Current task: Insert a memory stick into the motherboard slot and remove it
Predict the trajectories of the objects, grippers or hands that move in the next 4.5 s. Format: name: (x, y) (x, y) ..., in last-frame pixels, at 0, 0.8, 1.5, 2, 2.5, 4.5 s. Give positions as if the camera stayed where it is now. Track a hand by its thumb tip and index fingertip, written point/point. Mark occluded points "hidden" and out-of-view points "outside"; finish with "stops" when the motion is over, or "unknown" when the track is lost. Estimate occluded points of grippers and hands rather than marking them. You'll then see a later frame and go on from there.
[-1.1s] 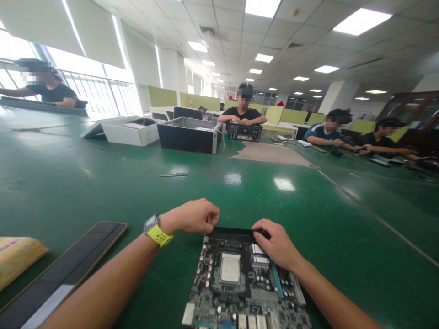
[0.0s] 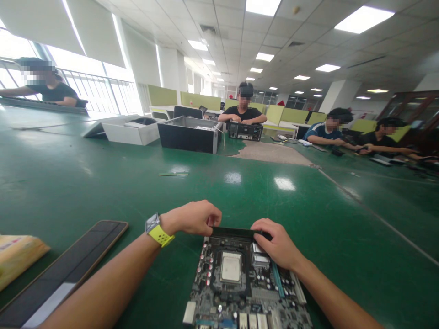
black motherboard: (246, 282) (246, 282) (246, 282) (246, 278) hidden (252, 269)
left hand: (208, 231)/(214, 231) (209, 233)/(213, 233) (208, 233)/(214, 233) (210, 235)/(216, 232) (215, 233)/(223, 222) (228, 227)/(228, 210)
right hand: (257, 236)/(252, 237) (257, 233)/(251, 235) (256, 235)/(251, 235) (205, 286)/(200, 259) unknown

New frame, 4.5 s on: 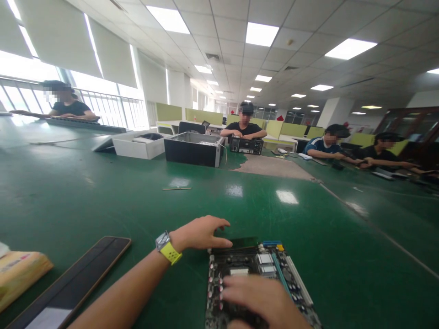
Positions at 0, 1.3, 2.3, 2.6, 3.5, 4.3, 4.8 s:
left hand: (230, 244)/(230, 226) (219, 240)/(223, 239) (218, 242)/(223, 238) (217, 242)/(222, 240) stops
right hand: (227, 322)/(214, 299) (259, 253)/(255, 245) (258, 253)/(256, 248) stops

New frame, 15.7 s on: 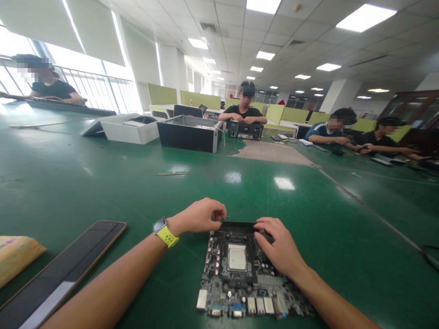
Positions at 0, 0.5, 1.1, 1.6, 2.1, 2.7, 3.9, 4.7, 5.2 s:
green memory stick: (238, 228) (238, 227) (238, 228) (237, 227) (238, 227) (238, 228) (331, 195) stops
black motherboard: (250, 271) (250, 271) (250, 271) (250, 271) (250, 271) (250, 271) (257, 255) (353, 217) (349, 216)
left hand: (218, 225)/(223, 223) (218, 225)/(223, 224) (218, 226)/(223, 224) (218, 227)/(224, 223) (217, 226)/(224, 224) (221, 227)/(224, 222) (201, 207)/(199, 197) stops
right hand: (258, 234)/(254, 230) (258, 234)/(254, 230) (258, 234)/(252, 230) (258, 234)/(252, 231) (258, 234)/(253, 230) (257, 236)/(254, 232) (205, 304)/(200, 288) (307, 214)/(315, 205) (312, 212)/(321, 213)

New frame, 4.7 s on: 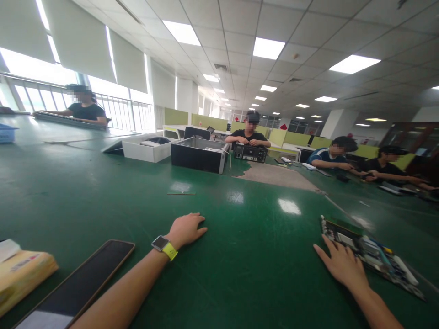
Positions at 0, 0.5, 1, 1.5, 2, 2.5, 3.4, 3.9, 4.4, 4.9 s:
green memory stick: (341, 226) (341, 226) (341, 226) (341, 226) (341, 226) (341, 226) (249, 265) stops
black motherboard: (367, 253) (362, 251) (310, 274) (275, 290) (267, 303) (265, 318) stops
left hand: (207, 229)/(205, 219) (207, 227)/(206, 221) (206, 227)/(206, 221) (220, 227)/(219, 219) (235, 264)/(240, 237) (221, 262)/(223, 260) (226, 274)/(231, 259) stops
right hand: (317, 246)/(324, 236) (322, 244)/(332, 245) (268, 281)/(274, 283) (252, 302)/(248, 277) (279, 271)/(279, 254) (280, 280)/(277, 267) (276, 291)/(273, 261) stops

